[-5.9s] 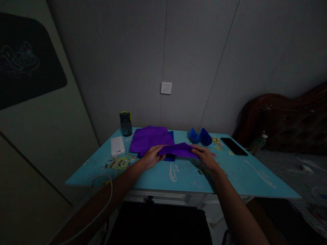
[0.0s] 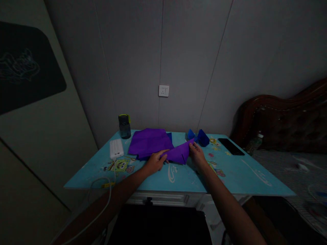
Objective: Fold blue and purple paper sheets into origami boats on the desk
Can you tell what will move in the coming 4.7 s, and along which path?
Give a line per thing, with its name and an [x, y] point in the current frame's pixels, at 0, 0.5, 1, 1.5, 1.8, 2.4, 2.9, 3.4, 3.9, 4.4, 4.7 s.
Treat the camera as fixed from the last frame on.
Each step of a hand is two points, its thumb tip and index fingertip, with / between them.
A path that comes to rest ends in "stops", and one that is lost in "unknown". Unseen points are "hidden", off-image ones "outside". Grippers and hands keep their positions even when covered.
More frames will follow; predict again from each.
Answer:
folded purple paper: [180, 154] [180, 152] [182, 148] [174, 143] [169, 145] [166, 141] [167, 144] [170, 151] [171, 154] [170, 153] [170, 148]
left hand: [167, 156]/[169, 151] [168, 156]/[170, 160] [169, 158]/[171, 153] [167, 153]/[168, 147] unknown
right hand: [190, 144]/[188, 142] [193, 143]/[189, 143] [192, 144]/[193, 137] [184, 141]/[184, 133] [177, 145]/[177, 136] [169, 156]/[162, 146] [177, 144]/[175, 138] [177, 143]/[169, 146] [178, 142]/[170, 144] [179, 141]/[174, 150] [181, 141]/[174, 143]

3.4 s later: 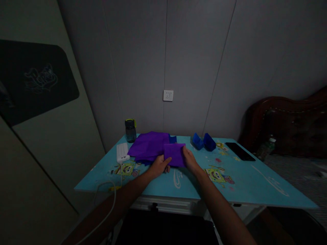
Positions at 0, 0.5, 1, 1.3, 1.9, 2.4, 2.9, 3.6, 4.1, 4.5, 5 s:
folded purple paper: [175, 155] [176, 159] [176, 157] [176, 152] [177, 146] [174, 152] [174, 155] [175, 155] [177, 158] [177, 164] [168, 148]
left hand: [171, 157]/[171, 160] [174, 161]/[173, 164] [172, 160]/[171, 165] [169, 156]/[172, 154] [170, 154]/[172, 144] [172, 154]/[170, 150] [174, 157]/[174, 157] [175, 159]/[175, 161] [176, 160]/[177, 163] [178, 165]/[176, 171] [168, 151]/[172, 158]
right hand: [182, 147]/[174, 150] [183, 147]/[175, 148] [184, 146]/[179, 155] [186, 145]/[179, 147] [182, 147]/[179, 144] [179, 149]/[177, 150] [183, 147]/[182, 154] [175, 154]/[175, 154] [182, 148]/[184, 139] [172, 158]/[171, 160] [171, 155]/[166, 148]

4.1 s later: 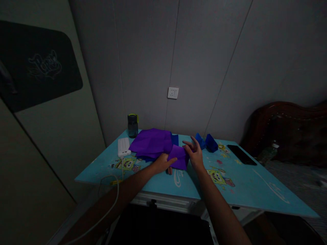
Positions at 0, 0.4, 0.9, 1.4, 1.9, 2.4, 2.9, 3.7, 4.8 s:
folded purple paper: [179, 157] [179, 163] [171, 146] [176, 143] [179, 142] [178, 145] [180, 150] [180, 153] [181, 156]
left hand: [178, 159]/[178, 162] [180, 164]/[177, 170] [171, 149]/[173, 157] [175, 153]/[180, 146] [178, 152]/[179, 142] [177, 152]/[173, 137] [180, 157]/[175, 142] [176, 150]/[171, 154] [177, 149]/[177, 151]
right hand: [185, 147]/[187, 139] [175, 157]/[174, 158] [174, 153]/[169, 146] [180, 155]/[176, 148] [181, 154]/[178, 148] [185, 155]/[181, 150] [187, 154]/[183, 151] [186, 150]/[187, 152] [190, 149]/[188, 144]

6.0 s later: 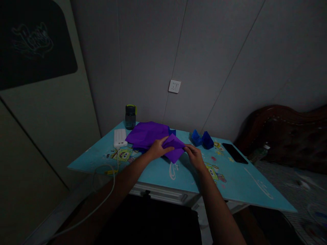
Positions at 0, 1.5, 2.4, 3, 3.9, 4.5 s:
left hand: [174, 148]/[172, 138] [175, 148]/[176, 145] [174, 144]/[173, 143] [175, 145]/[173, 143] [177, 147]/[174, 145] [177, 147]/[175, 146]
right hand: [184, 148]/[181, 146] [185, 146]/[183, 144] [183, 147]/[181, 144] [182, 146]/[180, 143] [188, 142]/[182, 149] [184, 144]/[181, 146]

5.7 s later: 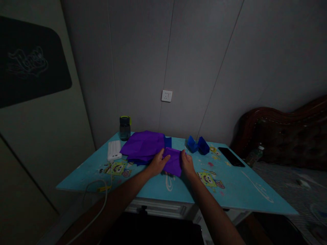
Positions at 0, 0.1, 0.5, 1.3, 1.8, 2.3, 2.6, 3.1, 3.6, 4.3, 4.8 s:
folded purple paper: [173, 161] [173, 161] [171, 156] [169, 155] [168, 153] [166, 149] [172, 153] [176, 156] [171, 156] [172, 152] [168, 155]
left hand: [171, 155]/[169, 154] [171, 155]/[169, 154] [168, 151]/[166, 151] [161, 148]/[162, 144] [164, 150]/[166, 147] [162, 147]/[163, 142] [169, 156]/[169, 152] [171, 157]/[171, 157] [169, 155]/[169, 158] [166, 151]/[168, 155] [166, 151]/[168, 155]
right hand: [183, 150]/[178, 159] [184, 150]/[178, 160] [184, 150]/[175, 156] [171, 162]/[168, 154] [174, 159]/[168, 150] [175, 156]/[176, 146] [177, 153]/[178, 151] [177, 153]/[178, 150] [173, 158]/[173, 147] [175, 155]/[173, 151] [175, 161]/[169, 151]

